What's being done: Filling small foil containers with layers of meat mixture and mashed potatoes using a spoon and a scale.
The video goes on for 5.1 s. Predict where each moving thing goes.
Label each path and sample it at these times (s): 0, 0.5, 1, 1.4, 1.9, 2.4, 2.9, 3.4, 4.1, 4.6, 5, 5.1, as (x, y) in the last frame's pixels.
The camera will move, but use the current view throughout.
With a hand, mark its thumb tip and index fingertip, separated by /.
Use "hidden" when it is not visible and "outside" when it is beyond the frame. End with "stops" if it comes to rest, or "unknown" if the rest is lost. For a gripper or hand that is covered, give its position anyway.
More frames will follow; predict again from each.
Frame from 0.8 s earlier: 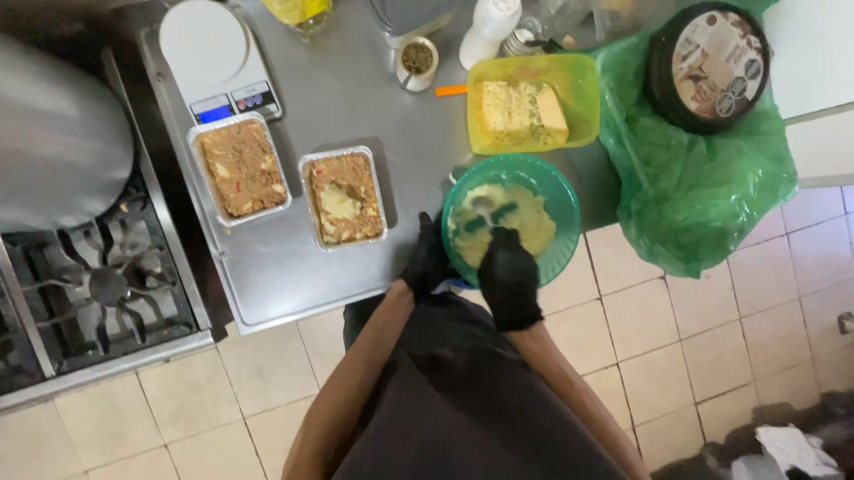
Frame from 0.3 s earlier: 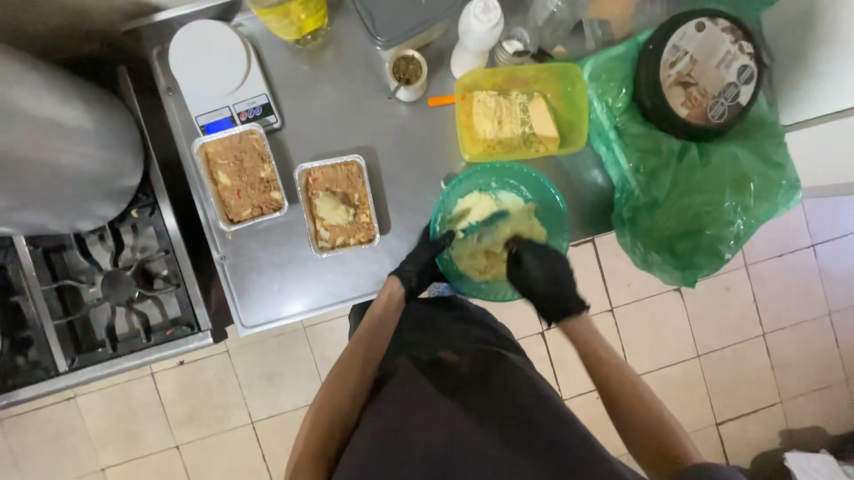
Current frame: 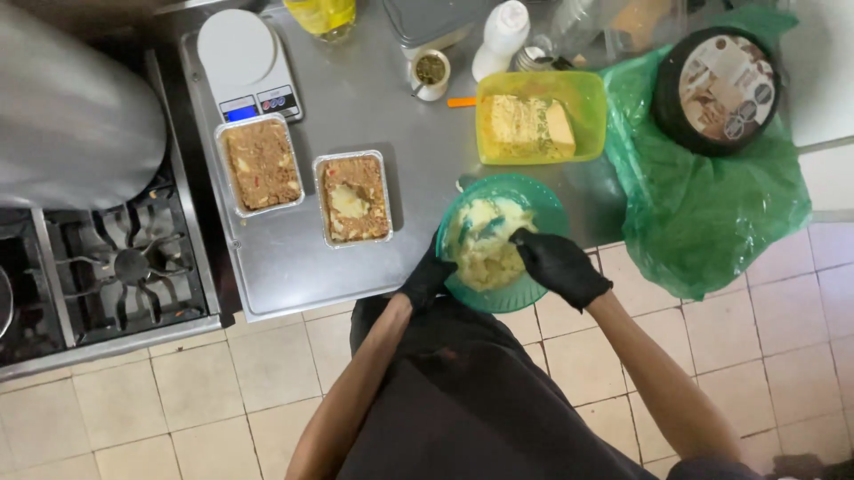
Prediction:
green plastic bowl of mashed potatoes: (502, 243) (322, 265) (159, 275) (156, 271) (153, 285) (143, 257) (160, 254) (165, 269) (132, 258) (196, 241) (183, 254) (192, 253)
metal serving spoon: (504, 241) (346, 296) (216, 316) (195, 259) (223, 181) (195, 262) (203, 296) (238, 196) (215, 283) (220, 223) (223, 166) (214, 165)
left hand: (457, 265)/(450, 224) (289, 337)/(247, 279) (146, 334)/(105, 312) (138, 331)/(129, 314) (147, 343)/(123, 328) (158, 326)/(89, 299) (172, 323)/(118, 305) (173, 336)/(130, 325) (154, 321)/(78, 302) (200, 308)/(168, 297) (187, 319)/(154, 309) (196, 320)/(161, 311)
right hand: (517, 243)/(513, 235) (371, 291)/(361, 282) (230, 319)/(224, 319) (212, 271)/(206, 268) (250, 201)/(237, 191) (216, 263)/(211, 257) (211, 292)/(214, 297) (256, 210)/(245, 203) (227, 285)/(221, 278) (237, 224)/(228, 227) (248, 178)/(231, 166) (236, 182)/(223, 169)

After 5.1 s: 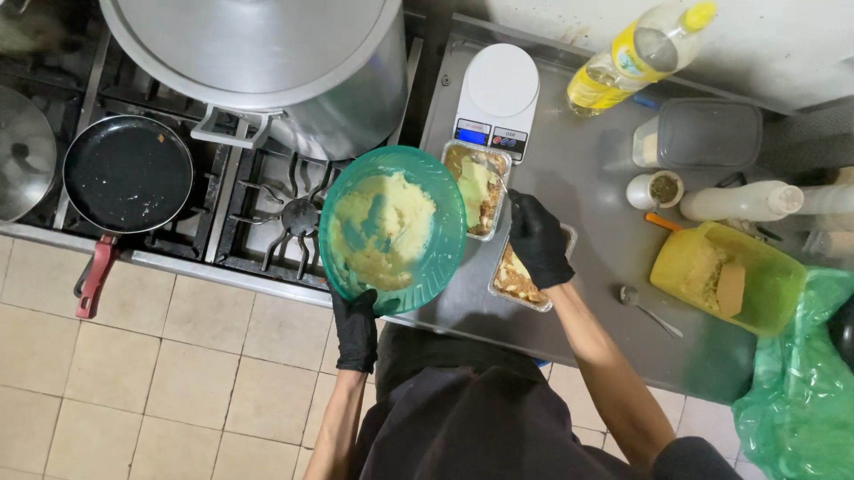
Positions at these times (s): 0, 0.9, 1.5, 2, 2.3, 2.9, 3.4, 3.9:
green plastic bowl of mashed potatoes: (392, 231) (454, 237) (482, 237) (463, 244) (495, 241) (472, 235) (453, 224) (454, 228)
metal serving spoon: (503, 187) (474, 267) (513, 299) (588, 281) (524, 248) (444, 276) (563, 293) (577, 292)
left hand: (372, 295)/(334, 267) (409, 283)/(384, 237) (434, 280)/(413, 250) (430, 290)/(405, 263) (452, 291)/(422, 259) (426, 279)/(403, 244) (408, 277)/(392, 251) (405, 272)/(390, 247)
right hand: (514, 211)/(510, 195) (485, 300)/(481, 282) (527, 307)/(515, 302) (596, 306)/(594, 285) (540, 287)/(532, 268) (454, 285)/(447, 281) (565, 312)/(562, 307) (586, 330)/(583, 312)

